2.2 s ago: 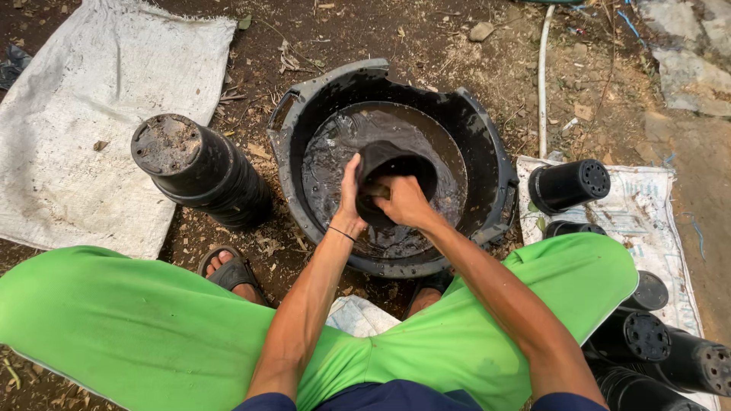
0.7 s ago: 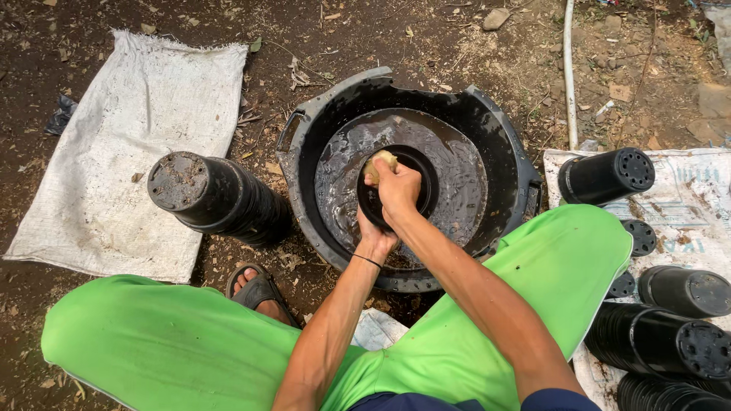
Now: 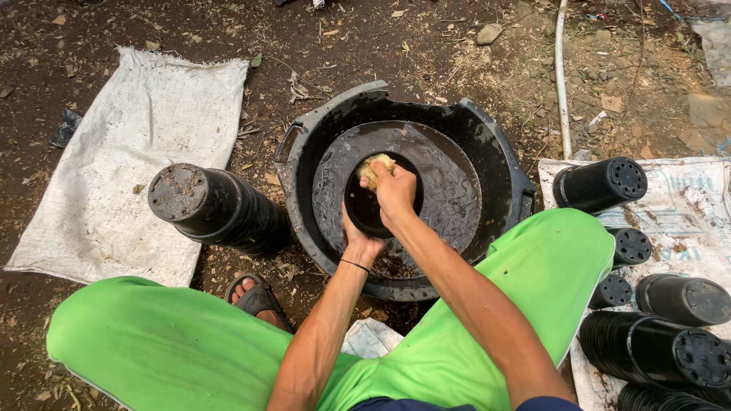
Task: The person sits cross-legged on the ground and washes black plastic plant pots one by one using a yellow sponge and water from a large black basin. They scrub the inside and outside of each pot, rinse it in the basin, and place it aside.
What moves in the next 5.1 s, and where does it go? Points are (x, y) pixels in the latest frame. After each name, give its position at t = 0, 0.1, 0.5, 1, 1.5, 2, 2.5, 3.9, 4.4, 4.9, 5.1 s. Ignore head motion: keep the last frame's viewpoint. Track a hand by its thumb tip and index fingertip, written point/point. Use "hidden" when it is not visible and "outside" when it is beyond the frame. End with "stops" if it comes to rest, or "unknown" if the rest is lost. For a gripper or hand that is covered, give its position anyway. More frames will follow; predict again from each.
black plastic plant pot: (383, 194) (378, 191) (364, 190) (364, 195) (360, 196) (356, 188) (370, 190) (340, 169) (354, 176) (365, 188) (366, 184)
yellow sponge: (376, 168) (364, 170) (347, 203) (343, 206) (347, 215) (331, 210) (341, 195) (385, 159) (370, 209) stops
left hand: (348, 193)/(368, 184) (345, 188)/(364, 182) (347, 194)/(369, 186) (340, 197)/(363, 189) (340, 198)/(361, 191) (336, 190)/(357, 188) (338, 196)/(361, 194) (309, 159)/(336, 153) (339, 166)/(353, 167) (348, 168)/(363, 172) (346, 166)/(364, 167)
right hand: (369, 163)/(362, 166) (359, 169)/(355, 168) (346, 201)/(347, 206) (342, 212)/(341, 200) (355, 221)/(346, 214) (333, 217)/(327, 207) (335, 210)/(329, 197) (383, 170)/(383, 148) (368, 219)/(365, 214) (370, 209)/(373, 204) (373, 205)/(371, 200)

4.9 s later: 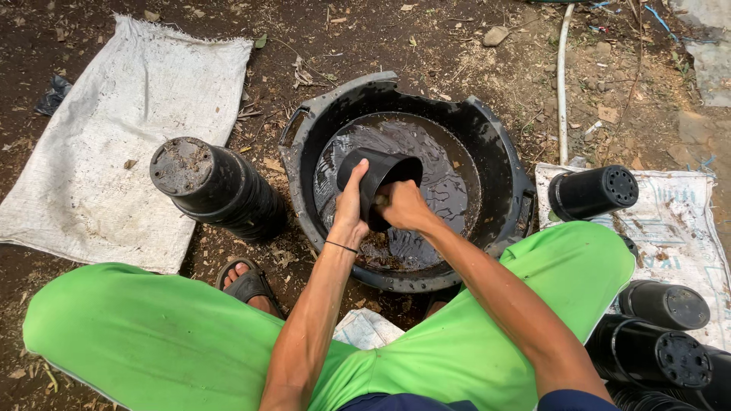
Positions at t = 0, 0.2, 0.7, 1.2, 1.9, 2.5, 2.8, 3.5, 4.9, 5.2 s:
black plastic plant pot: (378, 183) (380, 179) (382, 173) (387, 166) (384, 160) (349, 152) (349, 154) (387, 180) (374, 167) (373, 161)
yellow sponge: (382, 200) (382, 200) (382, 200) (443, 158) (422, 186) (431, 170) (413, 223) (380, 180) (417, 160) (427, 173)
left hand: (363, 161)/(376, 166) (362, 158)/(377, 162) (357, 157)/(378, 159) (342, 157)/(381, 152) (347, 158)/(372, 162) (316, 140)/(338, 136) (299, 145)/(345, 137) (343, 173)/(381, 168) (335, 167)/(372, 158) (334, 158)/(368, 152)
right hand: (380, 203)/(383, 199) (384, 199)/(382, 194) (378, 199)/(372, 193) (426, 153)/(441, 154) (421, 185)/(420, 170) (430, 183)/(443, 169) (415, 230)/(423, 220) (359, 187)/(384, 170) (415, 167)/(429, 156) (424, 175)/(443, 163)

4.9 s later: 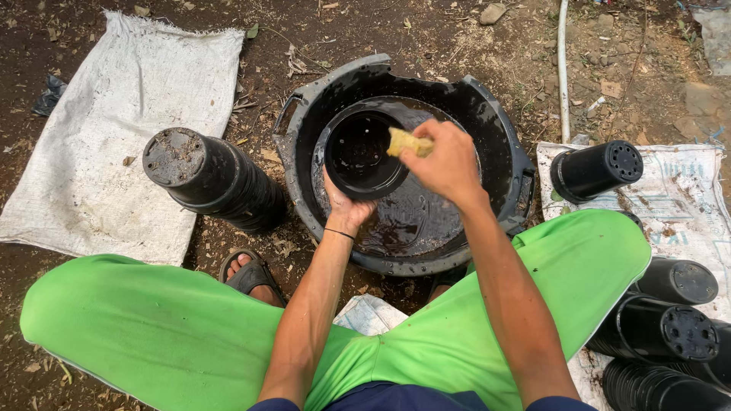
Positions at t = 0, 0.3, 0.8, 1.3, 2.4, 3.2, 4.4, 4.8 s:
black plastic plant pot: (367, 154) (365, 148) (352, 148) (362, 158) (346, 147) (357, 150) (392, 174) (394, 172)
yellow sponge: (409, 144) (421, 158) (417, 174) hidden (407, 204) (404, 169) (397, 146) (409, 139)
left hand: (326, 155)/(364, 145) (325, 146)/(359, 139) (331, 143)/(341, 139) (356, 148)/(342, 155) (314, 156)/(329, 143) (345, 151)/(333, 138) (401, 203)/(369, 152) (406, 206)/(368, 149)
right hand: (407, 151)/(421, 140) (418, 161)/(437, 148) (421, 161)/(419, 172) (371, 192)/(370, 175) (407, 202)/(416, 204) (412, 153)/(401, 158) (395, 126)/(391, 142) (405, 125)/(402, 137)

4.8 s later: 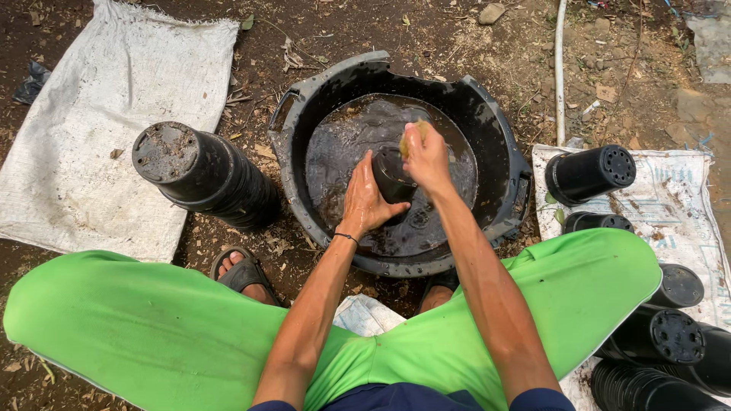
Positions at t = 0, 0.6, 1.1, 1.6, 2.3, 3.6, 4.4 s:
black plastic plant pot: (394, 174) (363, 154) (376, 163) (387, 171) (359, 152) (373, 159) (378, 151)
yellow sponge: (411, 140) (403, 204) (427, 150) (395, 151) (396, 209) (400, 121) (418, 133)
left hand: (405, 208)/(369, 150) (378, 182)/(335, 134) (379, 191)/(353, 141) (388, 198)/(373, 149) (339, 139)/(339, 145) (331, 154)/(370, 152) (385, 152)/(340, 133)
right hand: (408, 127)/(404, 138) (407, 208)/(406, 197) (440, 129)/(428, 133) (403, 130)/(396, 144) (396, 215)/(408, 198) (391, 116)/(403, 105) (414, 138)/(424, 119)

